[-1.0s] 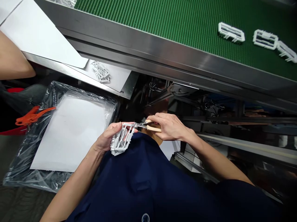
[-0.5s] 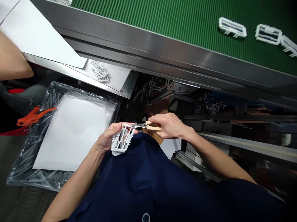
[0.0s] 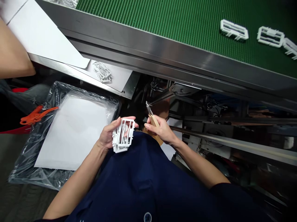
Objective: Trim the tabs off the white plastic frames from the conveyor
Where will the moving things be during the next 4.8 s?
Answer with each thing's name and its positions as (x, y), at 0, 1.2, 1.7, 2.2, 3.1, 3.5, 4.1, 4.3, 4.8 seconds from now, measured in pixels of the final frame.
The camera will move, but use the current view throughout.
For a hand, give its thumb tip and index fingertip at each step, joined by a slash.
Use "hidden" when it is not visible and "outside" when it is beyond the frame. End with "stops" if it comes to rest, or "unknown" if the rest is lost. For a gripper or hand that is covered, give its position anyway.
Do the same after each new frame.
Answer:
wooden-handled cutting pliers: (152, 117) (127, 119) (96, 77) (241, 4) (156, 102) (148, 109) (145, 108) stops
stack of white plastic frames: (123, 136) (118, 137) (112, 139) (114, 139) (120, 139) (111, 123) (115, 127) stops
white plastic frame: (234, 30) (234, 30) (234, 30) (228, 27) (133, 114) (135, 130) stops
left hand: (122, 119)/(133, 118) (118, 123)/(119, 123) (113, 125)/(113, 127) unknown
right hand: (145, 125)/(148, 124) (123, 123)/(126, 120) (104, 88)/(104, 80) (236, 31)/(243, 16) (141, 112)/(148, 108) (140, 127)/(144, 119) (140, 126)/(142, 117) stops

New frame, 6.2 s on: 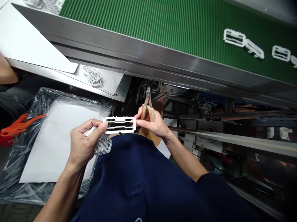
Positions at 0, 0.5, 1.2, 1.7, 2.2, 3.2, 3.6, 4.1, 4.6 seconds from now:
wooden-handled cutting pliers: (148, 106) (145, 108) (135, 116) (139, 114) (137, 115) (138, 113) (142, 106) (143, 105) (145, 103)
stack of white plastic frames: (101, 142) (101, 143) (98, 140) (99, 139) (99, 139) (98, 142) (102, 142) (102, 142) (103, 134)
white plastic frame: (119, 125) (119, 126) (120, 126) (120, 125) (120, 125) (118, 125) (117, 121) (118, 121) (120, 115)
left hand: (107, 126)/(104, 128) (107, 126)/(103, 129) (110, 123)/(105, 129) (112, 122)/(105, 127) (112, 122)/(105, 127) (109, 124)/(104, 128) (107, 123)/(104, 126) (107, 124)/(105, 127) (109, 118)/(107, 121)
right hand: (136, 123)/(140, 116) (137, 123)/(138, 118) (140, 125)/(135, 122) (140, 123)/(138, 122) (138, 124)/(136, 122) (135, 123)/(136, 121) (130, 119)/(135, 113) (131, 118)/(135, 111) (133, 115)/(137, 109)

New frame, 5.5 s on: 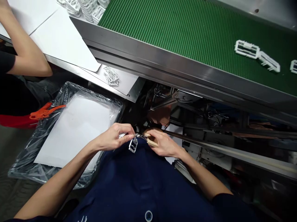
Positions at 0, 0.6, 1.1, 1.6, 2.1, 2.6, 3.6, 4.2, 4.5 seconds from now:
wooden-handled cutting pliers: (147, 138) (147, 137) (147, 135) (156, 129) (151, 130) (150, 133) (163, 120) stops
stack of white plastic frames: (123, 136) (123, 134) (124, 135) (125, 140) (125, 140) (124, 142) (122, 131) (132, 129) (132, 130)
white plastic frame: (133, 144) (134, 144) (134, 145) (135, 141) (130, 138) (128, 140) (156, 126) stops
left hand: (135, 137)/(134, 141) (136, 135)/(131, 140) (137, 135)/(133, 140) (137, 141)/(140, 131) (130, 126)/(141, 127) (129, 129)/(140, 130) (136, 119)/(133, 120) (137, 112)/(142, 117) (135, 111)/(143, 117)
right hand: (150, 144)/(146, 138) (159, 142)/(151, 134) (161, 136)/(156, 135) (160, 137)/(160, 136) (156, 135)/(153, 129) (155, 135)/(153, 134) (163, 122)/(155, 126) stops

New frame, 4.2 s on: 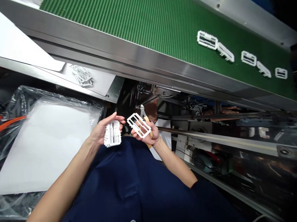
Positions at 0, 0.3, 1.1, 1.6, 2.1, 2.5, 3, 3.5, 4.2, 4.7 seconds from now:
wooden-handled cutting pliers: (145, 117) (145, 116) (126, 121) (108, 122) hidden hidden hidden hidden (94, 78) (94, 78)
stack of white plastic frames: (112, 134) (113, 135) (108, 140) (93, 138) (64, 123) (50, 96) outside outside outside outside
white plastic frame: (139, 126) (138, 125) (117, 133) hidden hidden hidden hidden hidden hidden hidden
large white paper sheet: (46, 148) (46, 148) (46, 148) (46, 148) (46, 148) (46, 148) (46, 148) (46, 148) (60, 157) (63, 155)
left hand: (117, 115)/(123, 119) (114, 114)/(124, 119) (106, 119)/(113, 123) (88, 122)/(91, 122) (58, 107)/(61, 104) (45, 76)/(50, 75) (45, 105)/(51, 105) (23, 149)/(7, 155) (63, 151)/(69, 145) (21, 146)/(10, 147)
right hand: (144, 122)/(138, 126) (143, 122)/(136, 125) (116, 134)/(117, 131) (95, 128)/(104, 128) (79, 69)/(90, 72) (46, 87)/(56, 100) outside unknown

